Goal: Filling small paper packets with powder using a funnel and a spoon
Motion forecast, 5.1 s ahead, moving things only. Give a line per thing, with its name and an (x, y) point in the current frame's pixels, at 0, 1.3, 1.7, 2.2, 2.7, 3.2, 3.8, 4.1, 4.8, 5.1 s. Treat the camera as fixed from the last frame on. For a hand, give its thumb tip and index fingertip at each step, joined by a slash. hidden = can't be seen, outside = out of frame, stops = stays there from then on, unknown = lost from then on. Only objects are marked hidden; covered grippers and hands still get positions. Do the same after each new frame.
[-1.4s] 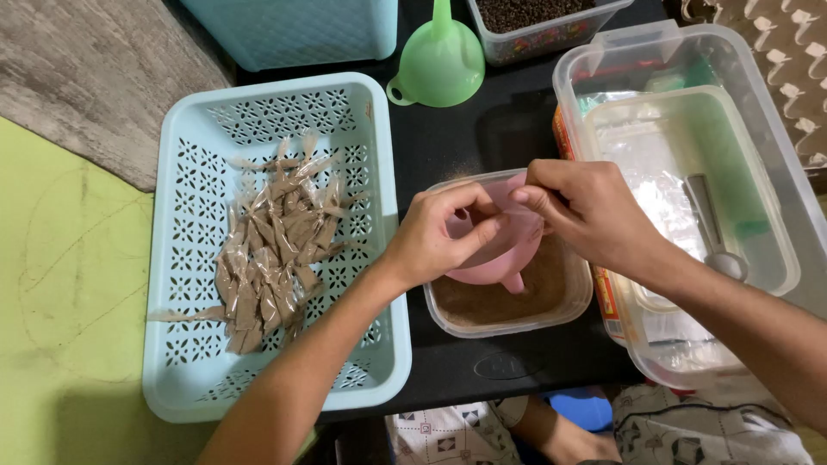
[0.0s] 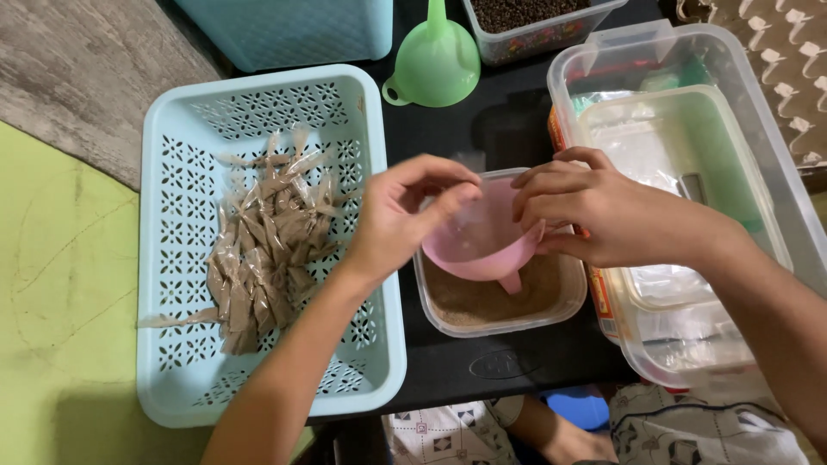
pink plastic funnel: (481, 236) (553, 119) (578, 85) (586, 84) (586, 82) (584, 83) (582, 88) (573, 92) stops
small clear plastic packet: (470, 213) (479, 238) (481, 233) (483, 237) (481, 231) (482, 229) (484, 242) stops
left hand: (474, 196)/(476, 181) (489, 216)/(499, 210) (493, 227)/(493, 218) (495, 234)/(491, 223) (487, 209)/(495, 188) (485, 206)/(499, 212) (498, 234)/(496, 224) (499, 235)/(497, 222) (498, 229)/(497, 218) (498, 226)/(497, 219)
right hand: (534, 254)/(524, 232) (583, 134)/(625, 133) (631, 100)/(670, 101) (643, 92)/(686, 106) (637, 87)/(680, 104) (634, 88)/(678, 103) (648, 94)/(679, 105) (632, 100)/(665, 109) (625, 106)/(663, 113) (626, 105)/(665, 114)

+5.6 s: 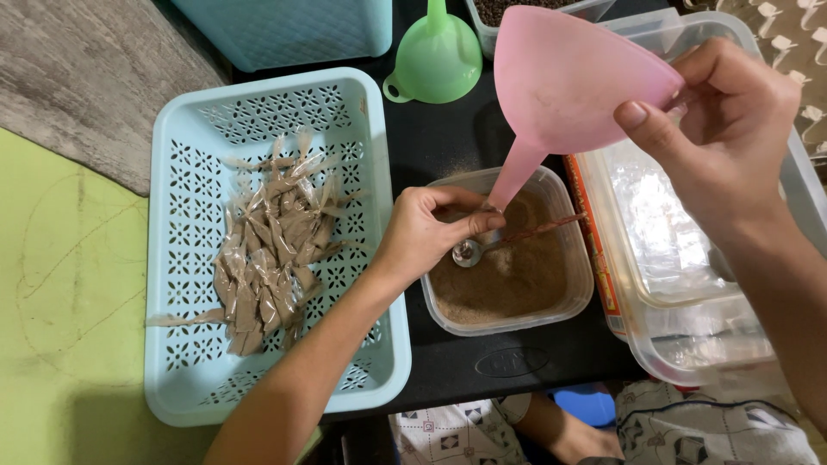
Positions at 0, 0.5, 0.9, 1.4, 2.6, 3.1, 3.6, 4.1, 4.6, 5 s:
pink plastic funnel: (570, 88) (553, 106) (555, 105) (537, 109) (407, 239) (402, 238) stops
small metal spoon with red handle: (510, 239) (510, 239) (510, 239) (510, 239) (509, 240) (511, 240) (533, 223) (488, 203) (515, 153) (499, 227)
left hand: (502, 222)/(498, 212) (501, 215)/(502, 211) (493, 198)/(503, 198) (493, 217)/(499, 209) (355, 270)/(355, 260) (354, 264)/(348, 259) (344, 262)/(334, 275) (341, 262)/(341, 271) (344, 261)/(339, 265) (350, 261)/(342, 261)
right hand: (623, 106)/(670, 109) (598, 124)/(640, 123) (597, 120)/(641, 122) (620, 111)/(608, 113) (514, 234)/(523, 216) (518, 225)/(521, 221) (551, 204)/(542, 208) (519, 201)/(512, 189) (552, 142)/(546, 138) (517, 210)/(514, 211)

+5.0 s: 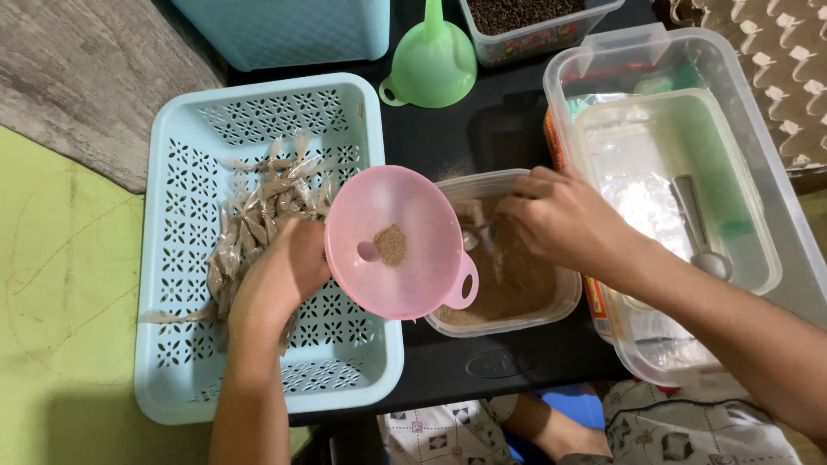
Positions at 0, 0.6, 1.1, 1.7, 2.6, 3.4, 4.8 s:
small metal spoon with red handle: (491, 230) (510, 236) (514, 199) (489, 173) (503, 256) (482, 206) (438, 209)
left hand: (344, 261)/(337, 260) (345, 262)/(340, 257) (359, 254)/(330, 285) (332, 269)/(339, 262) (339, 265)/(335, 257) (328, 268)/(329, 262) (340, 261)/(354, 257)
right hand: (509, 213)/(505, 214) (522, 229)/(517, 229) (554, 190)/(532, 186) (550, 177)/(517, 159) (512, 243)/(510, 248) (515, 199)/(496, 189) (502, 201)/(470, 191)

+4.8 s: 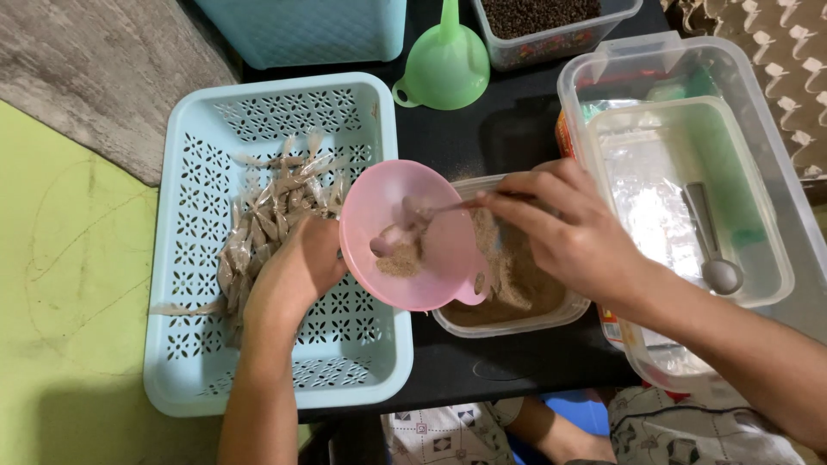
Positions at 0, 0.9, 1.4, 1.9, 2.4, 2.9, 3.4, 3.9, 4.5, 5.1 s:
small metal spoon with red handle: (452, 209) (479, 233) (483, 250) (467, 255) (448, 245) (443, 241) (448, 235) (458, 215) (453, 234) (457, 219)
left hand: (351, 259)/(365, 255) (384, 248)/(353, 282) (351, 254)/(359, 274) (357, 252)/(357, 273) (359, 252)/(327, 261) (352, 247)/(347, 278) (360, 250)/(338, 274) (359, 255)/(344, 284) (349, 261)/(342, 262) (342, 260)/(347, 263)
right hand: (517, 203)/(486, 192) (539, 221)/(506, 218) (532, 241)/(499, 236) (542, 241)/(479, 240) (512, 246)/(465, 234) (513, 244)/(459, 231) (514, 227)/(470, 221) (512, 215)/(482, 204) (496, 235)/(475, 217) (510, 219)/(482, 207)

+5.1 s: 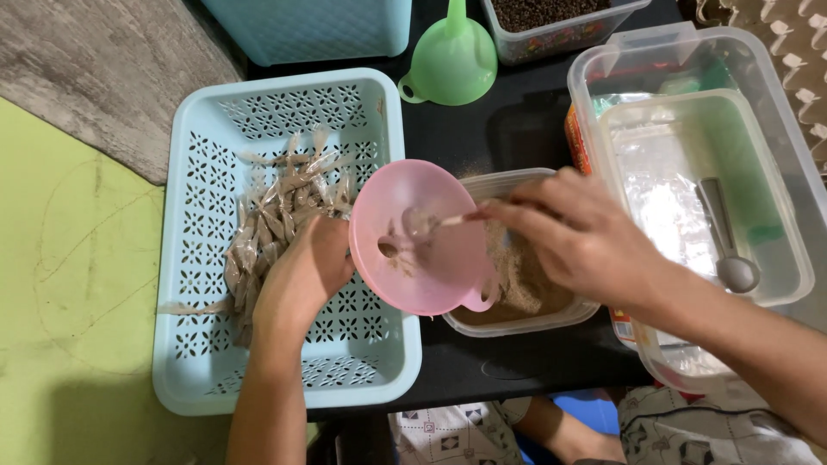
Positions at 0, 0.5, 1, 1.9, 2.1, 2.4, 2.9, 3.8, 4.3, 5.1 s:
small metal spoon with red handle: (465, 218) (472, 213) (498, 231) (487, 243) (458, 239) (477, 251) (493, 220) (484, 224) (452, 240) (558, 149)
left hand: (349, 260)/(354, 262) (357, 259)/(354, 283) (352, 256)/(344, 281) (351, 254)/(351, 282) (360, 252)/(349, 278) (361, 253)/(360, 280) (349, 258)/(352, 262) (364, 250)/(340, 267) (364, 253)/(342, 269) (362, 258)/(343, 270)
right hand: (520, 217)/(491, 205) (519, 210)/(493, 199) (552, 218)/(520, 213) (545, 235)/(510, 226) (517, 247)/(473, 224) (521, 242)/(493, 235) (538, 215)/(513, 213) (534, 222)/(503, 210) (521, 231)/(468, 223) (619, 145)/(588, 140)

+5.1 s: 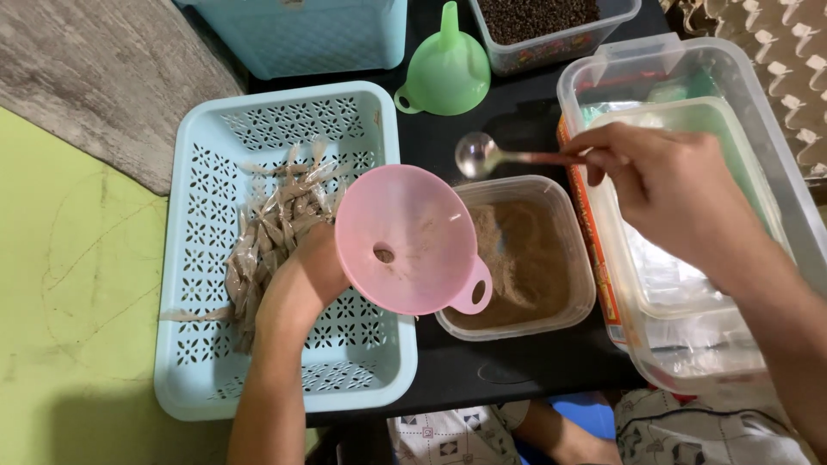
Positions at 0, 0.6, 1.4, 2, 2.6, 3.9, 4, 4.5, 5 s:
pink plastic funnel: (406, 240) (399, 247) (450, 133) (428, 121) (436, 127) (427, 124) (426, 124) (416, 116) (414, 113)
small metal spoon with red handle: (530, 158) (501, 258) stops
small clear plastic packet: hidden hidden (496, 240) (493, 249) (495, 260) (494, 259) (495, 263) (502, 260) (502, 255)
left hand: (358, 265)/(340, 277) (380, 241)/(380, 240) (488, 196)/(476, 185) (500, 225)/(488, 208) (499, 226)/(482, 204) (503, 219)/(492, 233) (497, 225)/(486, 225) (492, 216)/(481, 213) (495, 214)/(487, 210)
right hand: (602, 152)/(573, 148) (487, 291)/(468, 275) (504, 219)/(489, 221) (491, 248)/(487, 237) (490, 249)/(493, 242) (485, 237)/(485, 263) (485, 241)/(491, 257) (484, 244)/(494, 236) (485, 266)/(510, 252)

